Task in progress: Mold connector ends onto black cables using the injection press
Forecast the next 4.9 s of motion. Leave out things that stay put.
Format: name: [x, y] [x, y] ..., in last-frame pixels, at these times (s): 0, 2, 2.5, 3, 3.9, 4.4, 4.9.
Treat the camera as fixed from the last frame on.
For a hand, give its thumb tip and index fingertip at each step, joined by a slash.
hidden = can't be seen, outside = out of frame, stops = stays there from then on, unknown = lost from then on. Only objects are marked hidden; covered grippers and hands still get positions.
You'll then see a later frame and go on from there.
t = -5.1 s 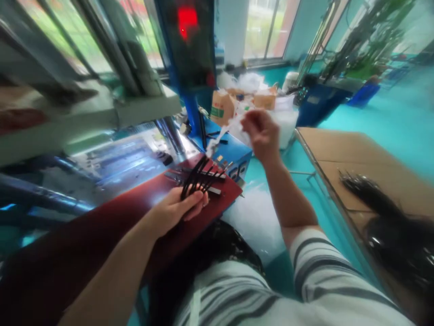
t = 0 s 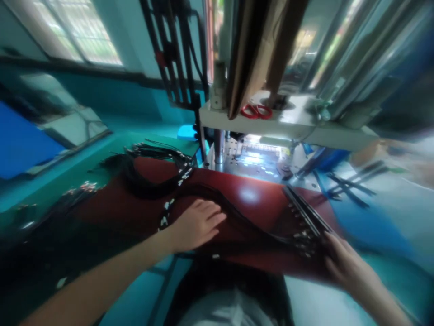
black cable bundle with white tags: [220, 204] [234, 172] [235, 177] stops
left hand: [214, 222]/[222, 212] [249, 169]/[250, 172] [255, 158]/[256, 155] [248, 155]/[252, 156] [250, 158]/[260, 156] [240, 149]/[241, 149] [262, 156]/[262, 153]

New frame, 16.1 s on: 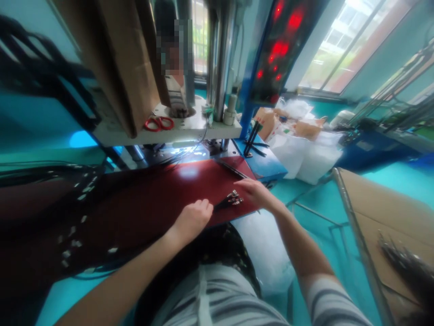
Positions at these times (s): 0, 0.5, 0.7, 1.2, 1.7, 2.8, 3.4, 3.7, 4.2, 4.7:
slotted metal jig bar: [234, 171] [234, 171] [234, 171] [234, 171] [234, 171] [234, 171] [234, 171] [234, 171] [210, 177] [212, 179]
black cable bundle with metal connectors: [218, 206] [190, 182] [146, 172] [203, 178] [215, 183] [214, 216] [211, 199] [198, 192] [202, 200] [210, 200]
left hand: [208, 213]/[207, 214] [184, 196]/[183, 191] [154, 185]/[156, 186] [198, 188]/[197, 187] [210, 194]/[210, 193] [224, 200]/[225, 214] [219, 198]/[217, 205] [207, 195]/[201, 199] [212, 203]/[207, 205] [216, 203]/[215, 207]
right hand: [244, 189]/[236, 187] [227, 171]/[223, 170] [196, 158]/[190, 157] [224, 170]/[221, 172] [234, 189]/[231, 188] [206, 193]/[198, 187] [214, 182]/[208, 181] [247, 182]/[245, 181] [218, 195]/[218, 196] [221, 191]/[213, 193]

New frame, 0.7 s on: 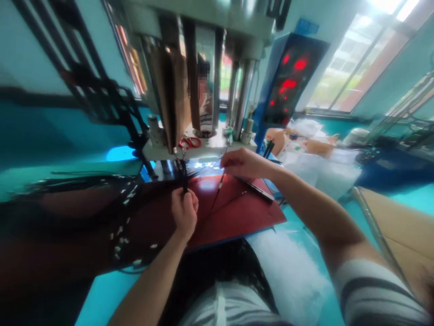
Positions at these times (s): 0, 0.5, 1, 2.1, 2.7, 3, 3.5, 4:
slotted metal jig bar: [258, 190] [258, 190] [258, 190] [258, 190] [258, 190] [250, 185] [232, 188] [234, 190]
black cable bundle with metal connectors: [185, 181] [224, 189] [234, 195] [234, 226] [232, 210] [220, 202] [223, 210] [230, 210]
left hand: [190, 192]/[190, 194] [220, 198]/[218, 198] [229, 205]/[229, 204] [244, 211]/[245, 224] [239, 209]/[237, 215] [229, 204]/[222, 208] [233, 213]/[228, 214] [236, 213]/[235, 218]
right hand: [226, 170]/[221, 170] [244, 183]/[240, 185] [252, 201]/[249, 200] [230, 202]/[222, 197] [235, 193]/[228, 193] [263, 196]/[261, 195] [238, 205]/[238, 207] [241, 202]/[233, 204]

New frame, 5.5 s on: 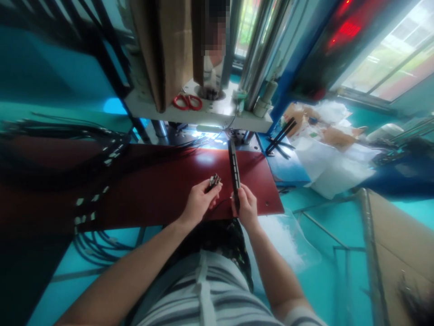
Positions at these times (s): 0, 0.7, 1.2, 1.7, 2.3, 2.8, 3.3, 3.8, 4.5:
slotted metal jig bar: [235, 172] [227, 171] [229, 174] [221, 174] [223, 178] [218, 178] [223, 177] [217, 178] [217, 180]
black cable bundle with metal connectors: [212, 185] [220, 190] [210, 184] [214, 188] [206, 186] [210, 187] [203, 187] [207, 191] [197, 193]
left hand: [223, 187]/[221, 189] [228, 193]/[228, 197] [220, 180]/[220, 184] [225, 188]/[221, 193] [212, 177]/[212, 184] [222, 184]/[221, 190] [203, 169]/[207, 174] [215, 179]/[212, 188] [196, 177]/[190, 176]
right hand: [239, 188]/[233, 185] [235, 192]/[228, 186] [236, 189]/[232, 180] [230, 193]/[227, 180] [232, 192]/[228, 182] [228, 194]/[224, 182] [233, 191]/[230, 181] [231, 195]/[225, 184] [230, 194]/[225, 184]

